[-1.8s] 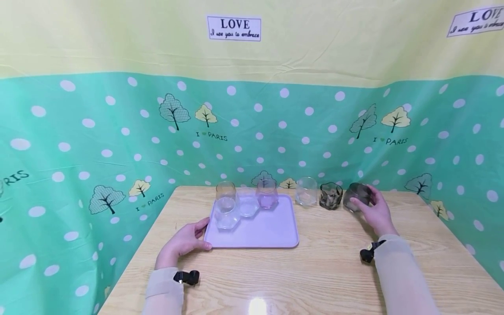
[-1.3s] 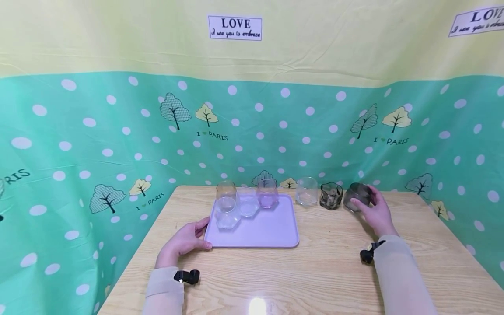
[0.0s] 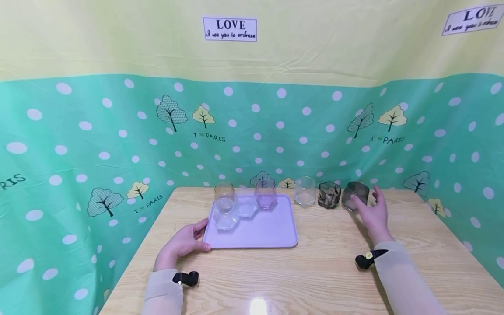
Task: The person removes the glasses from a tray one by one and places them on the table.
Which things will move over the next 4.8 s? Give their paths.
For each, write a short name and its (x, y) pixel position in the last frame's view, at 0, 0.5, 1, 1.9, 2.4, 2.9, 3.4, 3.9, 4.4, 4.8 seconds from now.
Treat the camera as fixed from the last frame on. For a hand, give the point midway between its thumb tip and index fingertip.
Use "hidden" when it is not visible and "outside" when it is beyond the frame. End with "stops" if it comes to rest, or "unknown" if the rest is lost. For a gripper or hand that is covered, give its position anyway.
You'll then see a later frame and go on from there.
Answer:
right hand: (365, 191) (358, 189) (312, 195) (269, 192) (266, 189) (266, 187) (264, 187) (264, 190) stops

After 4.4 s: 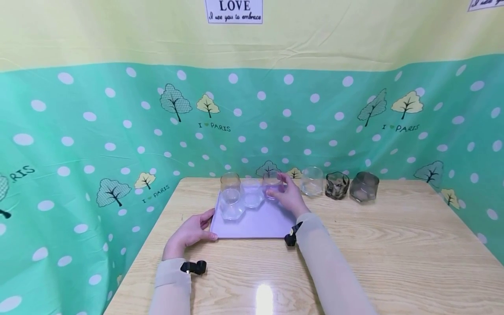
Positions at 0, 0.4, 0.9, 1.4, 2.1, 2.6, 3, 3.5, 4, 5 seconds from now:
pink tinted glass: (272, 186) (274, 186) (274, 187) (275, 189) (279, 194) (284, 195) (311, 199) (356, 208) (384, 208) (399, 196)
right hand: (270, 182) (271, 184) (272, 184) (273, 186) (277, 190) (285, 191) (312, 197) (360, 205) (391, 203) (407, 190)

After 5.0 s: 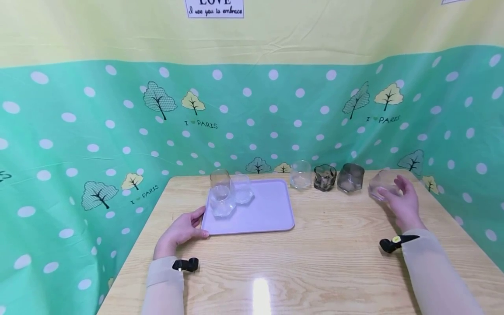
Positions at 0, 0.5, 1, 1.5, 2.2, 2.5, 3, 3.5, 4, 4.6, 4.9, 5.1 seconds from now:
right hand: (391, 180) (386, 177) (385, 176) (385, 177) (384, 178) (385, 178) (388, 178) (395, 178) (382, 178) (324, 183) (290, 190) (273, 194)

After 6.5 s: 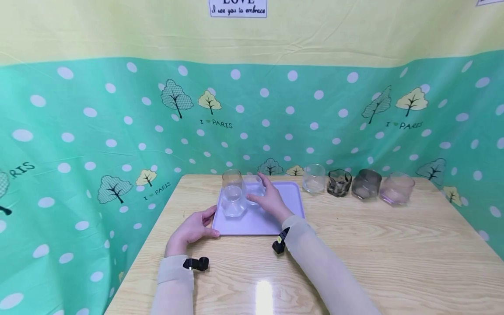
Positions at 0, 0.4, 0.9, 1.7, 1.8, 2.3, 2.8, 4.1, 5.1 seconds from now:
clear hexagonal glass: (254, 190) (254, 191) (254, 190) (255, 190) (255, 191) (256, 192) (257, 192) (277, 203) (323, 199)
right hand: (250, 184) (250, 186) (250, 186) (252, 187) (252, 187) (252, 187) (254, 187) (275, 190) (326, 191)

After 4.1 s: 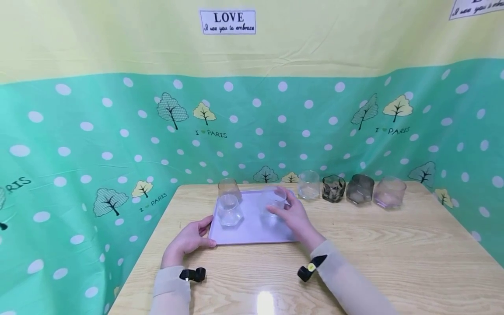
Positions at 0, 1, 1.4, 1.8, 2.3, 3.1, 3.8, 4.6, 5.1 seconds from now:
clear hexagonal glass: (272, 209) (318, 204) (316, 204) stops
right hand: (270, 196) (320, 196) (319, 197) (317, 199) (316, 200) (316, 199) (317, 198) (304, 195) (261, 208)

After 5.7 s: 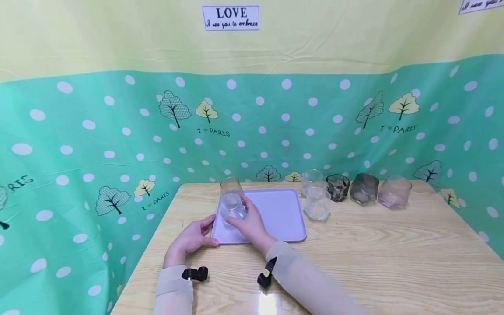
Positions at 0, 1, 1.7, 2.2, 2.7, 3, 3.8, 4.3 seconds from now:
clear hexagonal glass: (232, 209) (232, 208) (233, 208) (234, 208) (236, 213) (241, 217) (261, 222) (285, 225)
right hand: (230, 207) (226, 206) (227, 206) (228, 207) (230, 211) (234, 214) (255, 220) (280, 223)

